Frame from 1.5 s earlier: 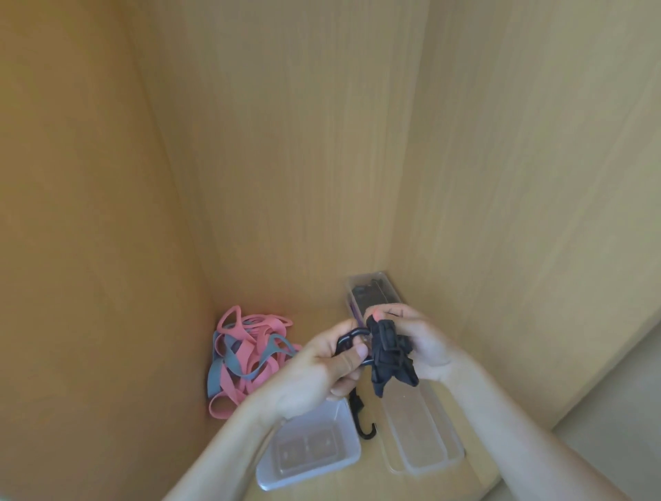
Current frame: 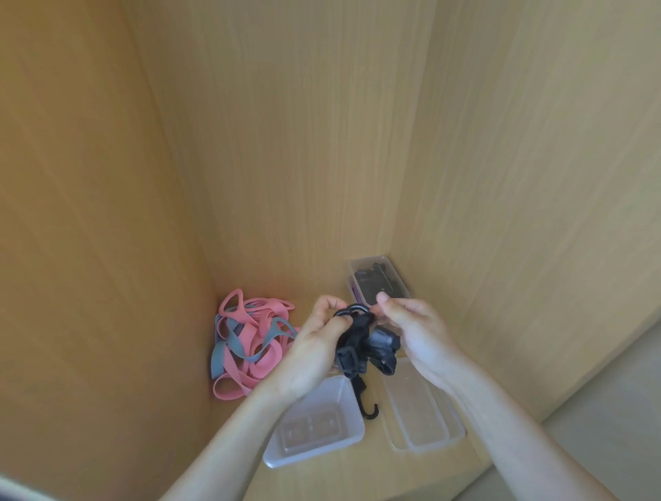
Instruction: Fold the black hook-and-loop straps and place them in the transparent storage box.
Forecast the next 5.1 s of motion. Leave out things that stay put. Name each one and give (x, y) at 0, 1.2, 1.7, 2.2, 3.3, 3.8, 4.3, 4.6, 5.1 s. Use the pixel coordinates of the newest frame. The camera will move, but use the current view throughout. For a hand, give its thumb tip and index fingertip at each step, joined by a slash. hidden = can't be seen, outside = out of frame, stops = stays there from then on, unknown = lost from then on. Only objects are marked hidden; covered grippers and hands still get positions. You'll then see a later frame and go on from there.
black strap with hooks: (364, 344) (300, 399) (290, 421) (289, 417) (282, 423) (294, 419) (306, 403) (304, 397) (304, 397)
black strap with hooks: (360, 395) (360, 395) (360, 395) (360, 395) (360, 395) (332, 342) (339, 328) (343, 298) (347, 268)
left hand: (346, 315)/(346, 318) (299, 409)/(304, 363) (284, 435)/(290, 403) (282, 428)/(282, 407) (283, 434)/(289, 397) (282, 432)/(291, 395) (279, 402)/(282, 365) (298, 357)/(309, 328) (331, 312)/(333, 306)
right hand: (376, 292)/(361, 318) (309, 393)/(303, 399) (308, 411)/(296, 426) (306, 412)/(297, 412) (303, 420)/(298, 428) (351, 384)/(365, 385) (355, 335)/(354, 344) (357, 292)/(354, 299) (355, 231)/(352, 228)

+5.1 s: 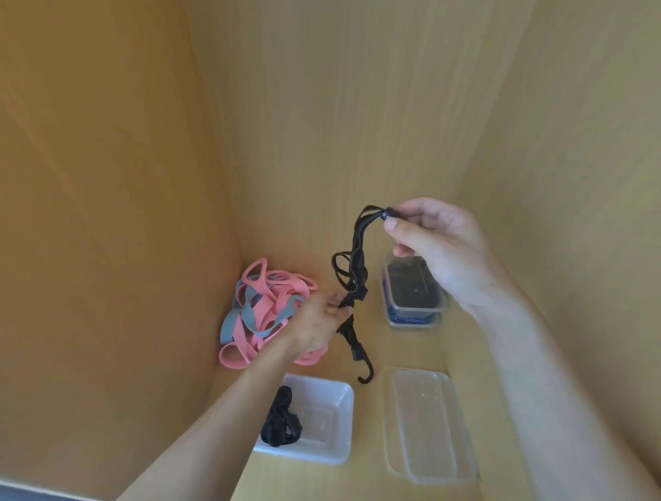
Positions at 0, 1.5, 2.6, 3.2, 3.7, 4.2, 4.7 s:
black strap with hooks: (355, 275) (402, 167) (377, 274) (387, 271) (384, 260) (360, 283) (345, 300)
left hand: (349, 307)/(352, 300) (281, 279)/(280, 285) (355, 272)/(340, 282) (341, 319)/(343, 310) (315, 298)/(310, 301) (352, 273)/(368, 282) (355, 276)/(374, 288)
right hand: (385, 224)/(383, 219) (559, 29)/(564, 27) (411, 210)/(412, 205) (451, 176)/(444, 174) (490, 160)/(479, 158) (374, 248)/(373, 248) (345, 276)/(344, 287)

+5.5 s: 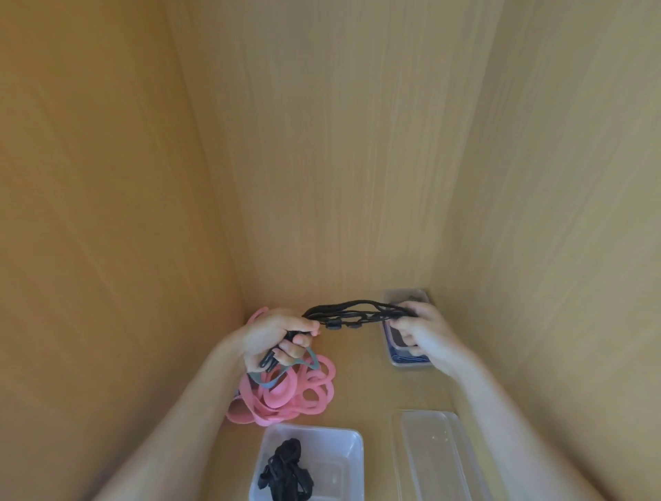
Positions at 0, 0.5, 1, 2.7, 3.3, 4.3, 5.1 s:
black strap with hooks: (344, 314) (332, 316) (322, 315) (357, 347) (352, 347) (329, 374) (325, 421)
left hand: (320, 330)/(313, 334) (301, 315)/(309, 322) (307, 303)/(315, 307) (356, 327)/(367, 333) (343, 329)/(350, 334) (323, 368)/(334, 373) (257, 419)/(267, 411)
right hand: (395, 323)/(391, 324) (384, 315)/(391, 338) (333, 340)/(341, 365) (373, 373)/(366, 378) (371, 354)/(369, 364) (346, 407)/(350, 376) (342, 437)/(338, 429)

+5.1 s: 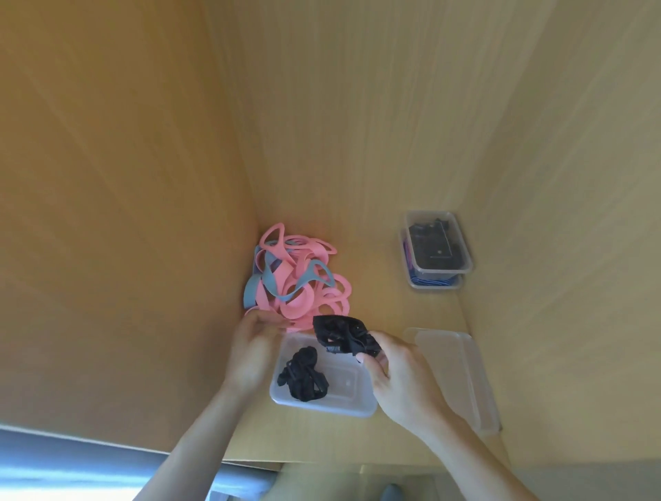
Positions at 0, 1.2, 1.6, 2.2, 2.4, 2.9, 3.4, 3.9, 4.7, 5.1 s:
black strap with hooks: (303, 376) (304, 360) hidden hidden hidden hidden hidden hidden (312, 379) (312, 379)
black strap with hooks: (344, 336) (342, 373) (338, 371) (336, 366) (343, 372) (353, 381) (356, 377) (357, 373) (353, 377) (353, 377)
transparent box lid: (458, 377) (458, 377) (458, 377) (458, 377) (458, 377) (458, 377) (455, 378) (423, 358) (338, 354) (337, 370)
left hand: (275, 330)/(284, 323) (333, 386)/(328, 355) (333, 377)/(333, 348) (337, 377)/(333, 349) (341, 375)/(335, 350) (361, 413)/(356, 337) (367, 406)/(354, 334) (370, 400)/(349, 319) (301, 342)/(292, 353) (298, 351)/(291, 331)
right hand: (361, 351)/(357, 344) (355, 386)/(366, 395) (361, 385)/(354, 389) (354, 384)/(347, 385) (358, 378)/(361, 374) (405, 384)/(417, 390) (418, 398)/(421, 398) (428, 384)/(432, 383) (400, 355)/(400, 352) (383, 340)/(385, 343)

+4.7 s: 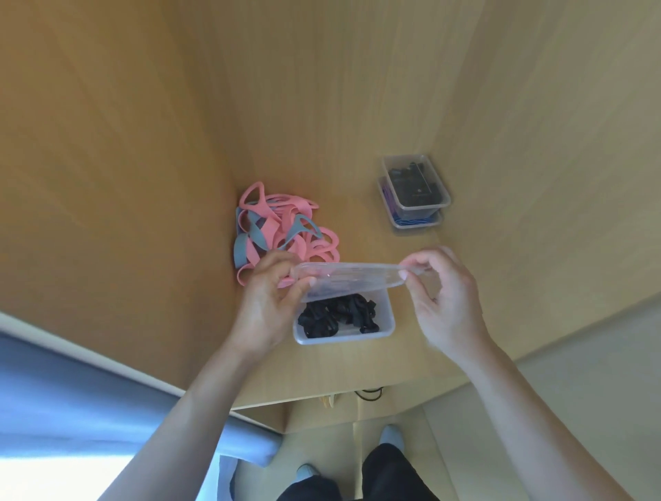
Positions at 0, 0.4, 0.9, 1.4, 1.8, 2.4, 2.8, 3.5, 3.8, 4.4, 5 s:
black strap with hooks: (318, 319) (318, 319) (318, 319) hidden hidden hidden hidden hidden hidden hidden (323, 269)
transparent storage box: (344, 317) (344, 317) (344, 317) (344, 317) (344, 317) (344, 317) (344, 317) (337, 321) (335, 317) (337, 299) (343, 290)
transparent box lid: (348, 278) (344, 301) (341, 304) (341, 305) (341, 306) (340, 307) (336, 311) (338, 315) (336, 305) (341, 281) (349, 269)
left hand: (309, 277)/(301, 288) (303, 292)/(294, 274) (298, 299)/(299, 285) (316, 304)/(320, 275) (347, 303)/(331, 268) (326, 300)/(326, 270) (316, 295)/(319, 274) (318, 294)/(321, 271) (320, 299)/(304, 266) (323, 302)/(306, 263) (326, 294)/(308, 257)
right hand: (404, 271)/(404, 268) (380, 272)/(383, 273) (376, 275)/(374, 273) (375, 277)/(367, 271) (379, 281)/(369, 272) (334, 328)/(330, 275) (333, 340)/(330, 280) (331, 351)/(324, 292) (326, 330)/(326, 276) (326, 303)/(332, 257) (335, 284)/(341, 243)

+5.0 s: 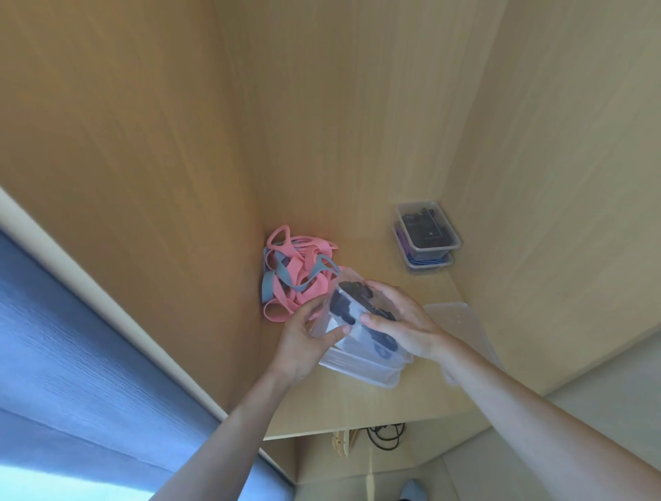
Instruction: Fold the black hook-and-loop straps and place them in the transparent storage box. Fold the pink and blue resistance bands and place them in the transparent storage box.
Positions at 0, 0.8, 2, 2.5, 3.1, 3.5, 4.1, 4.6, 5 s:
black strap with hooks: (346, 303) (343, 282) (367, 252) hidden hidden hidden hidden hidden hidden
black strap with hooks: (379, 333) (377, 312) (398, 270) hidden hidden hidden hidden hidden hidden
transparent storage box: (364, 323) (360, 300) (378, 266) (427, 219) (435, 217) stops
transparent storage box: (360, 367) (360, 367) (360, 367) (360, 349) (360, 349) (358, 341) (349, 350) (356, 346) (356, 346)
transparent box lid: (370, 303) (366, 281) (376, 249) (428, 209) (436, 207) stops
blue resistance band: (289, 278) (289, 278) (289, 278) (289, 278) (289, 278) (289, 278) (289, 278) (290, 272) (295, 252)
left hand: (349, 326)/(332, 292) (349, 277)/(343, 258) (342, 247)/(353, 244) (339, 323)/(346, 289) (336, 350)/(328, 311) (328, 350)/(315, 318) (324, 368)/(313, 334) (316, 341)/(287, 330) (291, 318)/(300, 306)
right hand: (358, 316)/(362, 280) (366, 291)/(359, 262) (400, 286)/(399, 252) (427, 250)/(426, 220) (443, 244)/(434, 220) (437, 244)/(435, 211) (365, 329)/(360, 319) (303, 287)/(298, 282) (318, 248)/(317, 249)

